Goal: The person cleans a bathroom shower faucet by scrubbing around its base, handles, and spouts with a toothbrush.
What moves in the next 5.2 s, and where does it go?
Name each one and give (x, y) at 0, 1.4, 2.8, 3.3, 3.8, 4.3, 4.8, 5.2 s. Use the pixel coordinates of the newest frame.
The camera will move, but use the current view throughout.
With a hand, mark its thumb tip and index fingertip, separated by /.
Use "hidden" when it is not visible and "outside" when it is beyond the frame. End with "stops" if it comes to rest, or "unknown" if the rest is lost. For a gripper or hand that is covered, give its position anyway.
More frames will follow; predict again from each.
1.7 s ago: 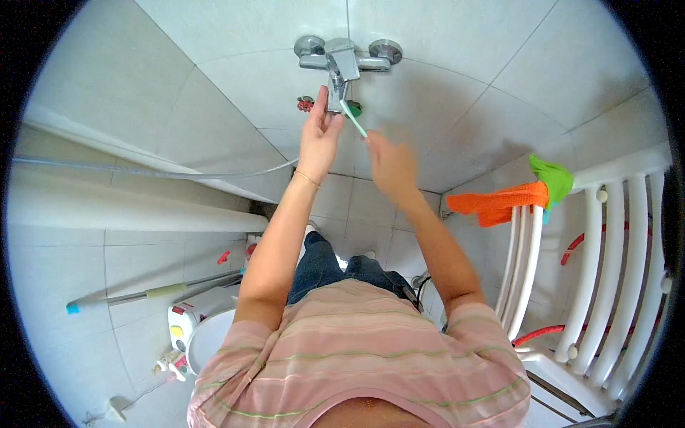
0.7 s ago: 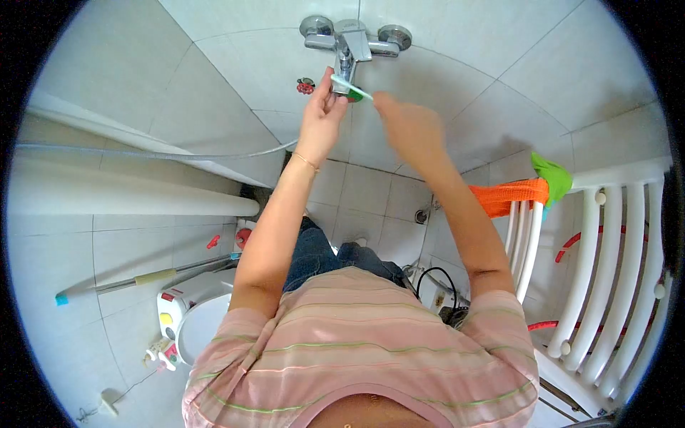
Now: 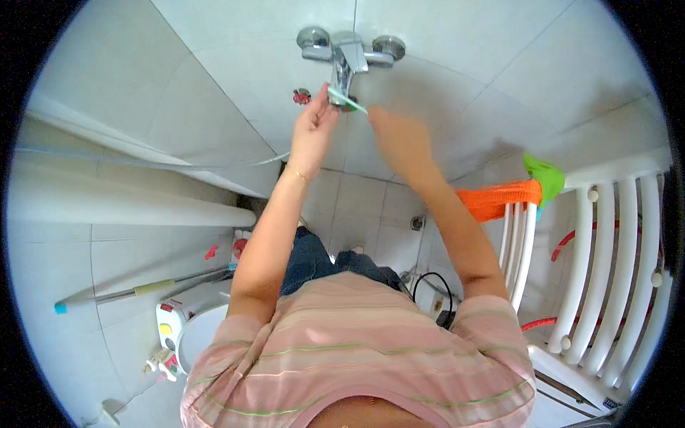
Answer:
light green toothbrush: (350, 102) (352, 102) (362, 84) (359, 90) (340, 87) (349, 91) (344, 90) (332, 114)
left hand: (338, 113)/(329, 87) (332, 117)/(323, 80) (347, 94)/(332, 71) (347, 97)/(334, 74) (340, 95)/(328, 72) (318, 95)/(320, 76) (325, 103)/(321, 75) (319, 109)/(327, 93)
right hand: (378, 123)/(377, 119) (387, 114)/(389, 112) (359, 102)/(363, 104) (371, 118)/(376, 116) (357, 108)/(368, 112) (360, 110)/(365, 121) (352, 108)/(361, 113) (338, 130)/(350, 138)

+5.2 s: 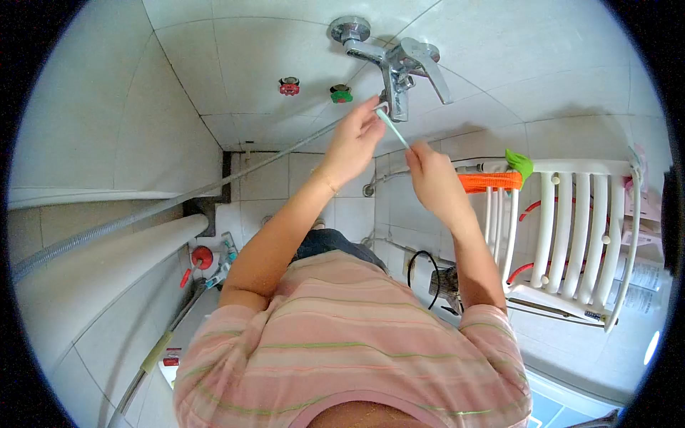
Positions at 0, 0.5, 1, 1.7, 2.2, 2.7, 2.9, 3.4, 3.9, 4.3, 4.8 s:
light green toothbrush: (395, 131) (431, 103) (398, 67) (396, 69) (417, 105) (432, 92) (425, 105) (447, 88) (443, 75) (441, 74) (446, 92)
left hand: (382, 124)/(378, 101) (397, 64)/(417, 39) (373, 61)/(397, 40) (369, 73)/(392, 46) (409, 79)/(395, 41) (405, 61)/(435, 47) (410, 65)/(433, 50) (415, 78)/(440, 63) (406, 84)/(440, 66) (446, 113)/(442, 68) (451, 109)/(437, 68)
right hand: (409, 152)/(416, 158) (440, 121)/(440, 129) (422, 90)/(423, 88) (413, 85)/(415, 95) (420, 103)/(413, 115) (436, 105)/(429, 123) (438, 117)/(426, 128) (453, 99)/(455, 98) (453, 83)/(449, 79) (448, 82)/(447, 78) (455, 100)/(452, 97)

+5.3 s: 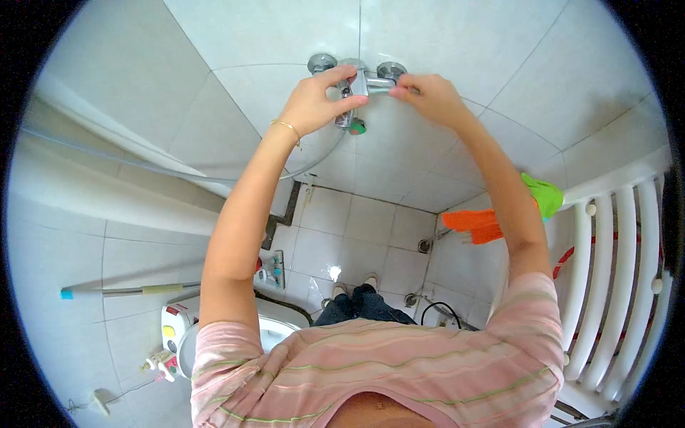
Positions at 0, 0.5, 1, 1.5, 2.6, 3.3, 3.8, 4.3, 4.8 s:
light green toothbrush: (381, 91) (373, 73) (379, 81) (376, 72) (377, 98) (384, 83) (383, 128) (361, 139) (351, 127)
left hand: (362, 100)/(354, 70) (358, 100)/(354, 73) (361, 100)/(357, 73) (360, 103)/(359, 77) (358, 101)/(359, 75) (364, 100)/(362, 78) (355, 113)/(364, 91) (309, 159)/(313, 150) (329, 143)/(329, 125)
right hand: (393, 92)/(401, 93) (381, 72)/(394, 76) (390, 76)/(405, 78) (390, 73)/(406, 74) (387, 95)/(402, 100) (393, 80)/(403, 97) (385, 140)/(379, 143) (375, 141)/(378, 140) (362, 129)/(373, 127)

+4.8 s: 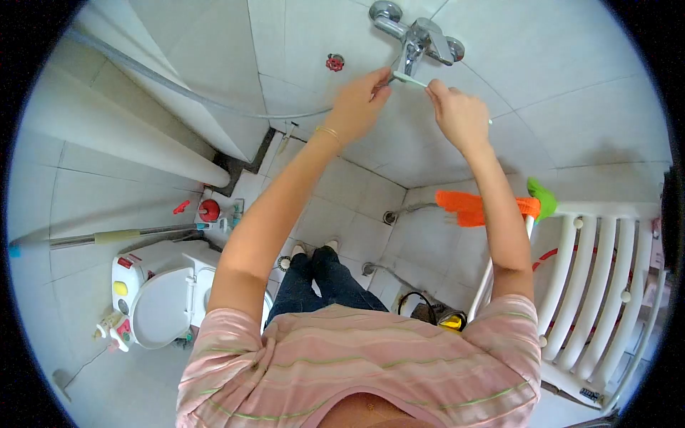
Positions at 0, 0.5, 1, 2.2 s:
light green toothbrush: (414, 81) (417, 74) (416, 73) (327, 168)
left hand: (389, 89)/(389, 71) (391, 86)/(393, 60) (390, 90)/(395, 67) (222, 216)/(259, 191)
right hand: (429, 88)/(436, 91) (436, 88)/(442, 89) (428, 89)/(435, 91) (324, 187)/(321, 195)

